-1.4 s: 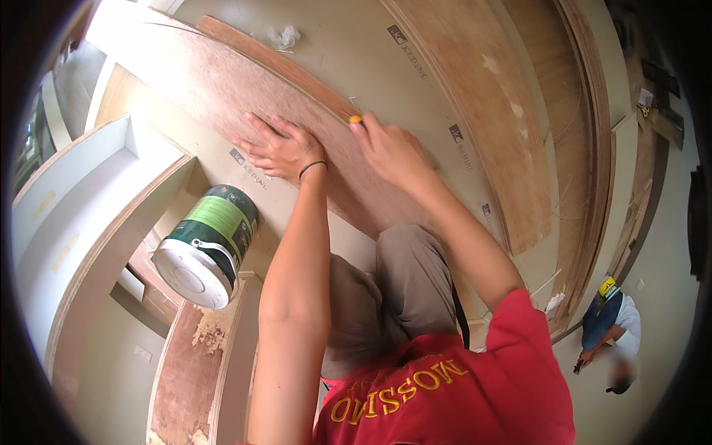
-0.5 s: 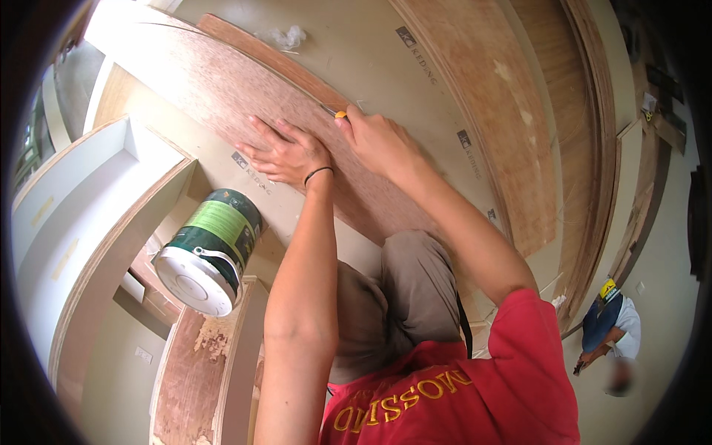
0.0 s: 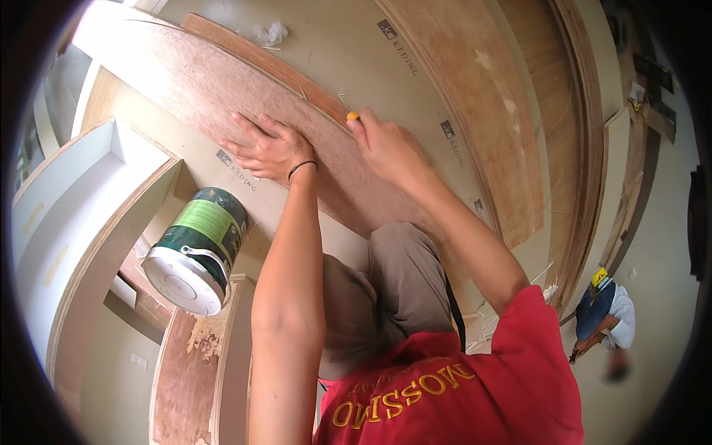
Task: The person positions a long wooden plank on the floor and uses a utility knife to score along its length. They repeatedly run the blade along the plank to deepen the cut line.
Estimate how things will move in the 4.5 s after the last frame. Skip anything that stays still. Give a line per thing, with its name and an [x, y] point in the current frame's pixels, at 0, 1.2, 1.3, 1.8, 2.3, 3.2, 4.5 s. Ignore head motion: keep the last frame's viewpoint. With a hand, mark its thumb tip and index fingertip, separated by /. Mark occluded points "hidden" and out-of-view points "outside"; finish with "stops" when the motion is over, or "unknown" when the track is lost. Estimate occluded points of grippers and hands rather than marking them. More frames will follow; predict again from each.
yellow and black utility knife: [353, 117] [364, 140] [376, 145] [426, 195] [464, 226] [501, 51] [499, 51]
thin wood sliver: [156, 22] [156, 22] [156, 22] [156, 22] hidden hidden [174, 30]
left hand: [263, 115]/[234, 116] [263, 114]/[234, 115] [264, 113]/[235, 114] [264, 115]/[234, 116] [266, 113]/[238, 112] [251, 94]/[224, 98] [226, 48]/[211, 34]
right hand: [351, 125]/[364, 127] [365, 146]/[379, 149] [376, 155]/[389, 155] [427, 205]/[437, 202] [465, 226]/[470, 219] [496, 64]/[509, 54] [496, 60]/[511, 48]

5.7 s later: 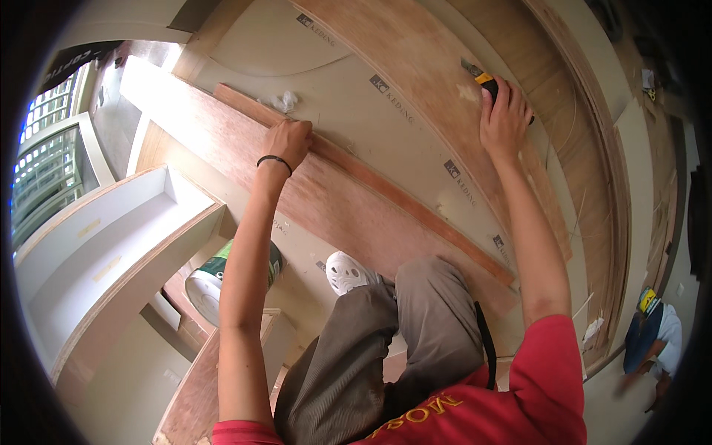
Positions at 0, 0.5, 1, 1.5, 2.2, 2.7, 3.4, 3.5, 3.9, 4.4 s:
yellow and black utility knife: [486, 81] [484, 81] [488, 82] [348, 165] [340, 165] [390, 195] [485, 267] [502, 282] [375, 175] [337, 162]
left hand: [309, 140]/[306, 133] [307, 142]/[301, 140] [294, 156]/[287, 153] [303, 164]/[287, 145] unknown
right hand: [485, 91]/[497, 76] [484, 91]/[496, 76] [487, 95]/[498, 79] [356, 177]/[363, 165] [350, 175]/[351, 164] [398, 207]/[401, 195] [488, 278]/[491, 264] [500, 287]/[506, 275] [377, 186]/[388, 181] [341, 170]/[353, 166]

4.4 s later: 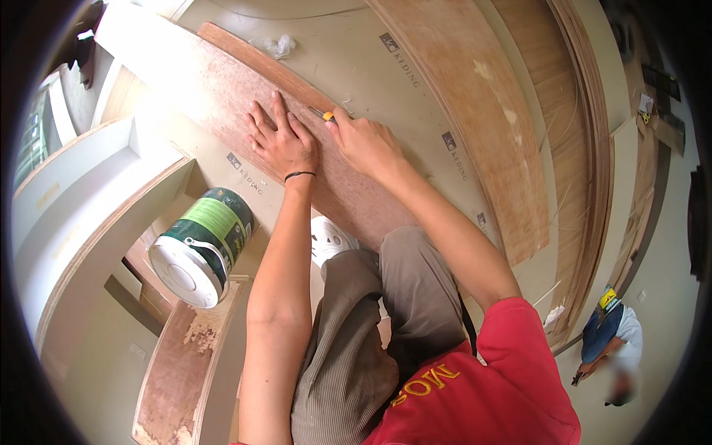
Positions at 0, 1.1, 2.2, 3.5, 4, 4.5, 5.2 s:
yellow and black utility knife: [329, 117] [335, 112] [366, 147] [484, 229] [493, 261] [491, 273] [490, 247]
long pale plywood plank: [303, 138] [303, 138] [303, 138] [303, 138] [324, 158] [359, 187] [332, 168]
right hand: [333, 126]/[345, 124] [343, 131]/[353, 125] [372, 159]/[378, 151] [481, 236]/[486, 231] [484, 256]/[489, 257] [488, 270]/[493, 269] [479, 246]/[480, 241]

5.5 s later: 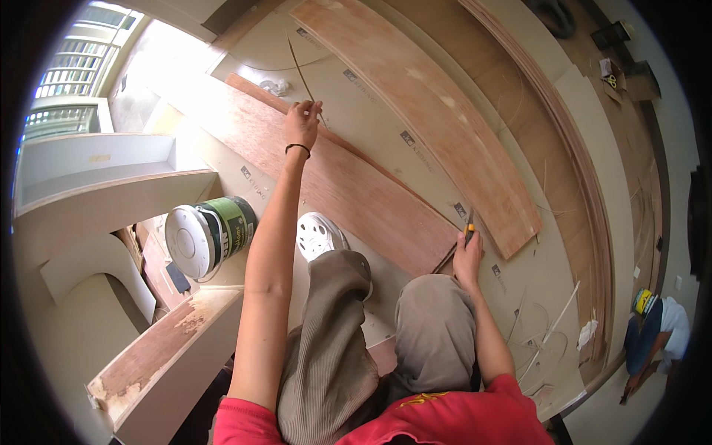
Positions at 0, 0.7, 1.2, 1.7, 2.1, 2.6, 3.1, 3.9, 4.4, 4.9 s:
yellow and black utility knife: [469, 230] [364, 156] [351, 155] [354, 159] [386, 179] [380, 172] [356, 157] [423, 203] [390, 170] [356, 159]
long pale plywood plank: [323, 172] [305, 160] stops
thin wood sliver: [304, 78] [315, 90] stops
left hand: [321, 100]/[319, 106] [326, 132]/[321, 133] [327, 129]/[323, 130] stops
right hand: [461, 235]/[469, 233] [365, 164]/[372, 158] [355, 163]/[361, 157] [358, 164]/[364, 160] [388, 186]/[394, 183] [383, 179]/[390, 175] [359, 164]/[367, 161] [424, 207]/[431, 205] [391, 176]/[400, 175] [360, 165]/[368, 163]

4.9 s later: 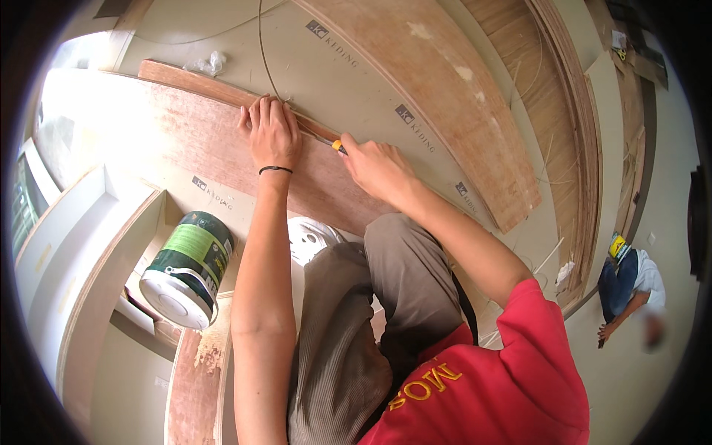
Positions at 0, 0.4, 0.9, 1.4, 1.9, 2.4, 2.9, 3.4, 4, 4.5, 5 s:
yellow and black utility knife: [338, 146] [343, 147] [391, 171] [402, 178] [344, 140] [337, 141] [405, 176] [437, 190] [432, 189] [459, 222] [431, 224]
long pale plywood plank: [267, 149] [267, 149] [267, 149] [267, 149] [267, 149] [267, 149] [267, 149] [267, 149] [267, 149] [282, 160] [282, 172]
thin wood sliver: [265, 61] [265, 61] [265, 61] [265, 61] [265, 61] [265, 61] [265, 61] [265, 61] [265, 61] [268, 44] [256, 59]
left hand: [286, 106]/[280, 104] [286, 105]/[280, 104] [284, 104]/[279, 102] [289, 104]/[282, 102] [289, 104]/[283, 101] [289, 104]/[282, 102] [289, 101]/[283, 100] [279, 108]/[272, 101] [279, 101]/[270, 97] [277, 98]/[269, 96] [280, 87]/[273, 95]
right hand: [346, 155]/[354, 148] [349, 156]/[359, 152] [397, 180]/[406, 174] [410, 188]/[417, 182] [351, 152]/[360, 141] [344, 152]/[353, 146] [410, 186]/[419, 178] [422, 207]/[444, 194] [422, 208]/[440, 193] [451, 226]/[461, 219] [438, 228]/[444, 220]

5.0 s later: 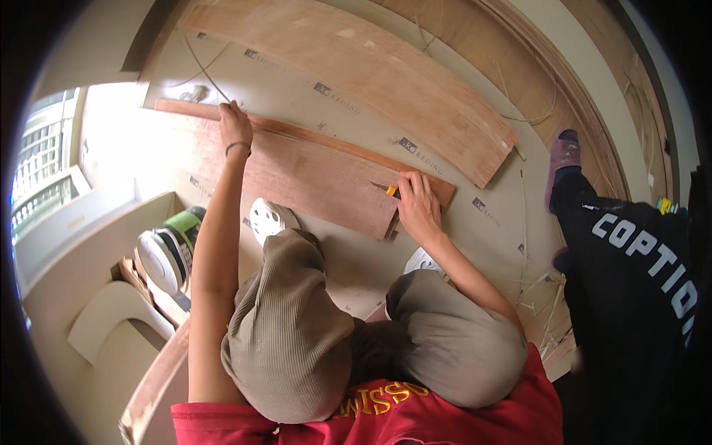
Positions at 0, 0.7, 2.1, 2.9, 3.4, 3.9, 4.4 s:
yellow and black utility knife: [393, 191] [393, 196] [330, 156] [355, 167] [380, 176] [369, 170] [376, 174]
long pale plywood plank: [256, 165] [279, 168] [272, 168] stops
thin wood sliver: [208, 76] [280, 111] [269, 106] stops
left hand: [240, 97]/[241, 105] [294, 137]/[280, 128] [294, 136]/[292, 135] stops
right hand: [404, 197]/[406, 184] [393, 204]/[398, 193] [339, 165]/[344, 157] [364, 174]/[372, 172] [389, 184]/[397, 180] [374, 177]/[383, 175] [381, 181]/[390, 177]

